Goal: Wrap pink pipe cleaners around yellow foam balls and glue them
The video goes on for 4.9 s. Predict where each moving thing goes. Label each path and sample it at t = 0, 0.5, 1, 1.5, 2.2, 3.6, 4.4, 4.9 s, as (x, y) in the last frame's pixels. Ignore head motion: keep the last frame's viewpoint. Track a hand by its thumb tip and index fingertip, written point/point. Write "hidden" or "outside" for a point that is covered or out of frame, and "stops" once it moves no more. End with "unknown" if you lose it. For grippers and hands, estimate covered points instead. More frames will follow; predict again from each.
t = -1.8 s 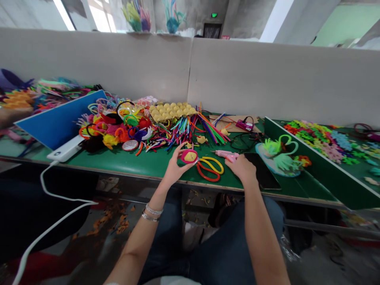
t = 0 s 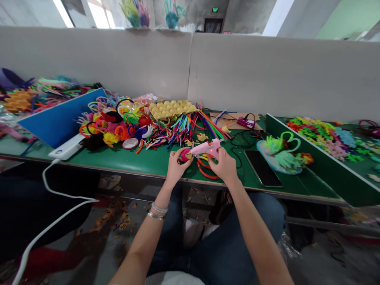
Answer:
right hand: (208, 156)/(214, 152) (209, 156)/(214, 152) (211, 157)/(214, 151) (212, 156)/(215, 151) (214, 155)/(216, 150) stops

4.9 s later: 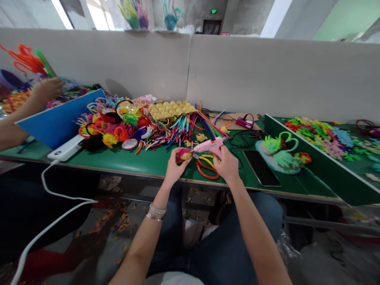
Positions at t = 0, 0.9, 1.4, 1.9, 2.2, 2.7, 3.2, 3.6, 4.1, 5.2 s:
yellow foam ball wrapped in pink pipe cleaner: (185, 154) (184, 154) (184, 154) (185, 154) (187, 156) (187, 156) (187, 156) (187, 156) (187, 156) (211, 120)
pink hot glue gun: (211, 146) (213, 146) (216, 144) (233, 151) (231, 155) stops
left hand: (191, 160)/(184, 150) (190, 159)/(182, 149) (190, 159)/(181, 149) (191, 159)/(183, 149) (191, 161)/(185, 150) (192, 161)/(187, 151) (193, 161)/(188, 151) (193, 161)/(188, 151) (193, 162)/(188, 151) (212, 118)/(209, 118)
right hand: (215, 155)/(217, 148) (217, 155)/(219, 149) (216, 153)/(222, 148) (228, 156)/(237, 155) (226, 158)/(237, 157) (229, 136)/(233, 135) (220, 131)/(225, 136) (216, 135)/(219, 141) (219, 135)/(220, 140) (218, 125)/(216, 126)

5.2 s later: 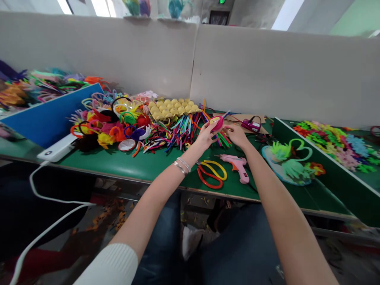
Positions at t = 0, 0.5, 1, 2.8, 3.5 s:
yellow foam ball wrapped in pink pipe cleaner: (216, 123) (222, 122) (224, 124) (204, 121) (182, 170)
long pink pipe cleaner: hidden hidden hidden (239, 156) (232, 185)
left hand: (218, 121)/(214, 121) (223, 119)/(218, 119) (226, 122)/(222, 120) (208, 122)/(200, 118) (186, 173)/(178, 164)
right hand: (223, 128)/(220, 129) (221, 147)/(224, 143) (228, 141)/(226, 144) (298, 144)/(256, 141) (234, 149)/(235, 159)

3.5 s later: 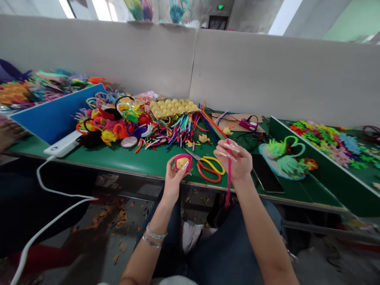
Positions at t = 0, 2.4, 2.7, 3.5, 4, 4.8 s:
yellow foam ball wrapped in pink pipe cleaner: (183, 163) (181, 161) (192, 167) (171, 161) stops
long pink pipe cleaner: (229, 174) (186, 197) (192, 196) (177, 187) (177, 185) (177, 184)
left hand: (187, 166)/(179, 157) (175, 161)/(181, 157) (187, 163)/(193, 163) (166, 159)/(172, 158) stops

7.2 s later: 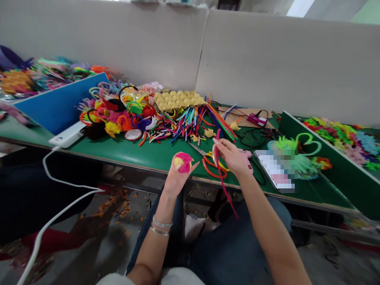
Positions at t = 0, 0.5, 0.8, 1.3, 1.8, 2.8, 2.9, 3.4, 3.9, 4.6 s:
yellow foam ball wrapped in pink pipe cleaner: (182, 163) (186, 163) (192, 164) (183, 158) (174, 158) (171, 155) (175, 155) (196, 151) (198, 155) (198, 157)
long pink pipe cleaner: (221, 177) (228, 183) (229, 186) (224, 185) (221, 182) (225, 168) (230, 164) (237, 167) (235, 171) (228, 164)
left hand: (182, 160)/(182, 155) (189, 168)/(181, 155) (197, 170)/(186, 156) (184, 161)/(177, 152) (174, 159)/(172, 151) (169, 156)/(170, 151) (175, 157)/(171, 150) (203, 156)/(197, 144) (203, 160)/(201, 147) (203, 161)/(201, 149)
right hand: (214, 143)/(215, 148) (196, 162)/(196, 163) (195, 170)/(193, 171) (193, 170)/(191, 168) (193, 166)/(189, 169) (207, 152)/(203, 153) (218, 144)/(214, 143) (222, 143)/(222, 150) (207, 152)/(212, 156) (204, 155)/(209, 158)

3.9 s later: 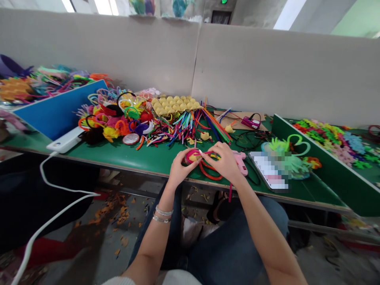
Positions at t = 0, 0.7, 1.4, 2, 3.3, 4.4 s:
long pink pipe cleaner: (229, 171) (221, 164) (224, 163) (225, 163) (232, 163) (225, 163)
left hand: (198, 161)/(196, 150) (198, 163)/(196, 151) (198, 163)/(196, 152) (198, 164)/(196, 151) (198, 164)/(196, 155) (198, 165)/(193, 158)

